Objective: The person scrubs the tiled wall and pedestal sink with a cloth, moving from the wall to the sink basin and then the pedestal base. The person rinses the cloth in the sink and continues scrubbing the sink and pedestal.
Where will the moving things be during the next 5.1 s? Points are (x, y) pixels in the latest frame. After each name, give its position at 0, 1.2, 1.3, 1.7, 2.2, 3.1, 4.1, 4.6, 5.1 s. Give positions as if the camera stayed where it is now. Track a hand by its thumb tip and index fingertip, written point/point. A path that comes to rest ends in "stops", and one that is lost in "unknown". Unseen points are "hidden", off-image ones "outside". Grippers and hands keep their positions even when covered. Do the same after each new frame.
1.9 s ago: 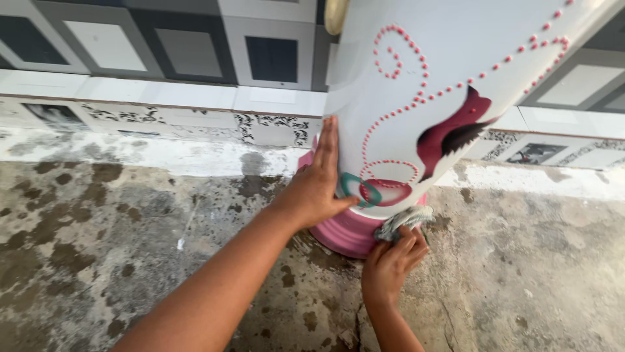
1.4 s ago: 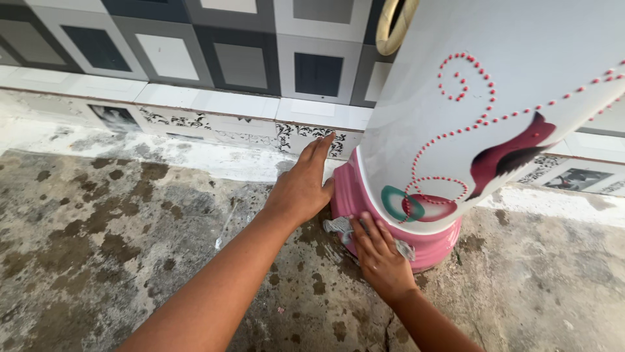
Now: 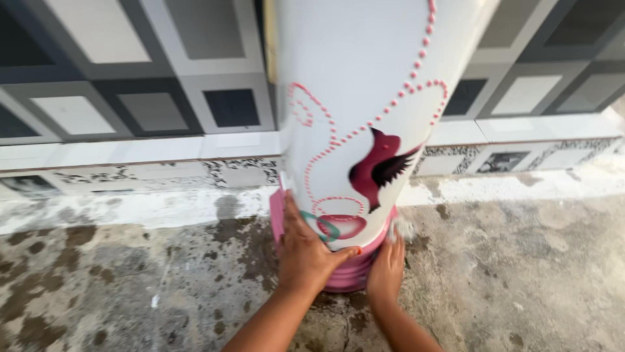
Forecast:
gray cleaning cloth: (398, 231) hidden hidden (406, 193) outside (397, 80) (292, 209) outside outside
left hand: (361, 251)/(284, 190) (364, 255)/(295, 193) (362, 259)/(308, 198) (341, 254)/(284, 195) (307, 147)/(272, 61) (335, 114)/outside (159, 127)/(134, 48) outside outside
right hand: (387, 239)/(392, 226) (394, 191)/(388, 188) (384, 176)/(383, 171) (372, 216)/(400, 197) (523, 33)/(482, 36) (374, 112)/(392, 58) (318, 214)/(300, 185) outside outside

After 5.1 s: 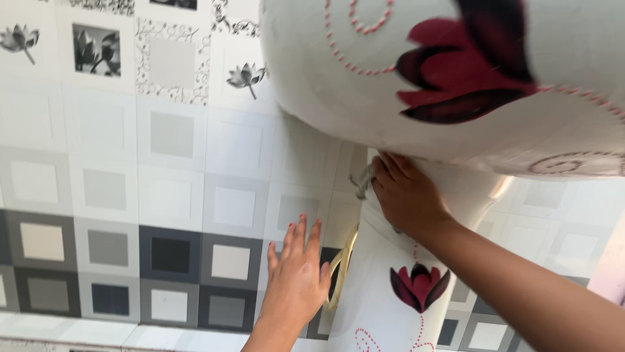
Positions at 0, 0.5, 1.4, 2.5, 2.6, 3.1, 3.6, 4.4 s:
gray cleaning cloth: (363, 182) (366, 203) (508, 242) hidden hidden hidden (539, 181) (417, 339)
left hand: (325, 265)/(316, 219) (330, 266)/(322, 222) (440, 225)/(392, 186) (475, 175)/(404, 137) (478, 176)/(403, 138) (474, 182)/(388, 141) (460, 218)/(399, 161) (382, 276)/(396, 229)
right hand: (382, 188)/(382, 171) (383, 207)/(382, 196) (498, 225)/(496, 219) (502, 157)/(486, 154) (498, 154)/(483, 154) (514, 167)/(493, 155) (508, 182)/(538, 162) outside/(382, 341)

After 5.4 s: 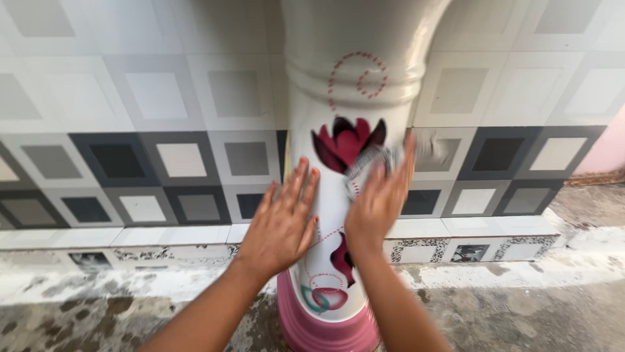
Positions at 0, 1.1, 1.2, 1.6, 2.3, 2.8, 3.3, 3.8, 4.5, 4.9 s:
gray cleaning cloth: (376, 165) (339, 297) (348, 297) (369, 303) (397, 311) (404, 340) (398, 295) (397, 299) (395, 306) outside
left hand: (317, 218)/(314, 169) (292, 297)/(290, 250) (304, 302)/(293, 258) (346, 325)/(298, 273) (349, 323)/(301, 274) (347, 319)/(303, 285) (351, 327)/(301, 274) (349, 328)/(305, 271) (337, 342)/(308, 281) outside/(313, 304)
right hand: (377, 171)/(406, 145) (324, 302)/(351, 287) (355, 298)/(375, 293) (387, 269)/(379, 263) (398, 317)/(390, 321) (404, 319)/(406, 319) (388, 306)/(395, 296) (386, 261)/(384, 257) (389, 320)/(401, 308) outside

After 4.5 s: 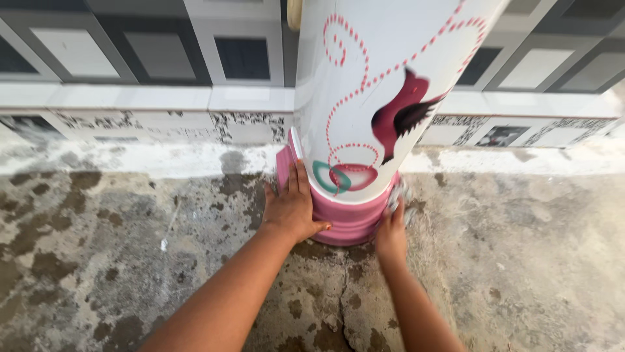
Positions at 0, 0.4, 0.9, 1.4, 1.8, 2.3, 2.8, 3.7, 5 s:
gray cleaning cloth: (397, 196) (309, 246) (283, 198) (295, 208) (332, 227) (367, 228) (377, 214) (394, 190) (348, 243)
left hand: (331, 230)/(299, 164) (309, 261)/(306, 190) (277, 193)/(281, 181) (300, 236)/(304, 222) (316, 248)/(317, 218) (340, 224)/(290, 181) (360, 223)/(292, 163) (361, 212)/(295, 158) (291, 217)/(268, 179)
right hand: (388, 209)/(403, 198) (316, 247)/(316, 240) (299, 204)/(302, 193) (305, 192)/(297, 188) (339, 210)/(339, 201) (360, 242)/(379, 217) (401, 170)/(393, 154) (398, 204)/(401, 179) (353, 269)/(338, 238)

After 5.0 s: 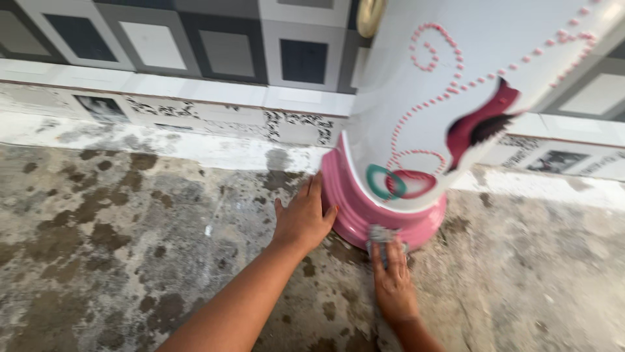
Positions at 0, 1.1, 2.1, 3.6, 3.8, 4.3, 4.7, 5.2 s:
gray cleaning cloth: (384, 240) (319, 199) (325, 172) (438, 194) (442, 183) (446, 154) (452, 171) (455, 169)
left hand: (336, 208)/(316, 172) (284, 190)/(266, 159) (294, 190)/(278, 151) (397, 199)/(340, 148) (396, 204)/(339, 151) (398, 209)/(341, 153) stops
right hand: (387, 265)/(376, 234) (339, 231)/(318, 206) (343, 202)/(330, 181) (433, 192)/(463, 166) (438, 185)/(464, 155) (442, 145)/(442, 137) (446, 175)/(447, 161) (446, 174)/(451, 159)

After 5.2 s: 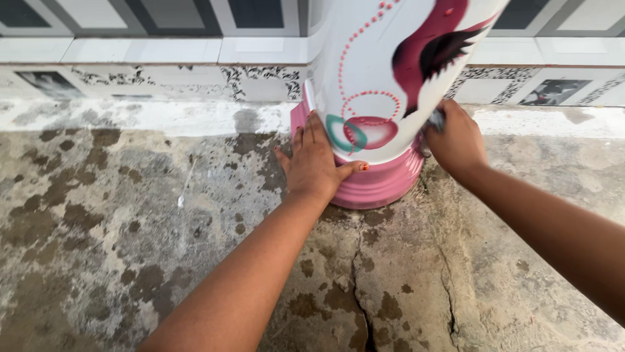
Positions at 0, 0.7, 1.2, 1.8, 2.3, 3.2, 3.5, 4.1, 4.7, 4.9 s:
gray cleaning cloth: (435, 119) (366, 179) (306, 76) (348, 138) (357, 59) outside (316, 11) outside (404, 23) outside
left hand: (370, 169)/(311, 112) (305, 148)/(279, 114) (290, 144)/(266, 106) (308, 145)/(294, 106) (304, 111)/(287, 61) (277, 80)/(265, 29) (274, 80)/(250, 20) (324, 88)/(313, 17) (352, 69)/outside (367, 63)/outside
right hand: (425, 126)/(430, 109) (384, 188)/(364, 165) (307, 115)/(302, 83) (369, 169)/(323, 145) (382, 83)/(344, 56) outside (312, 74)/(318, 53) (436, 34)/outside (433, 19)/outside outside

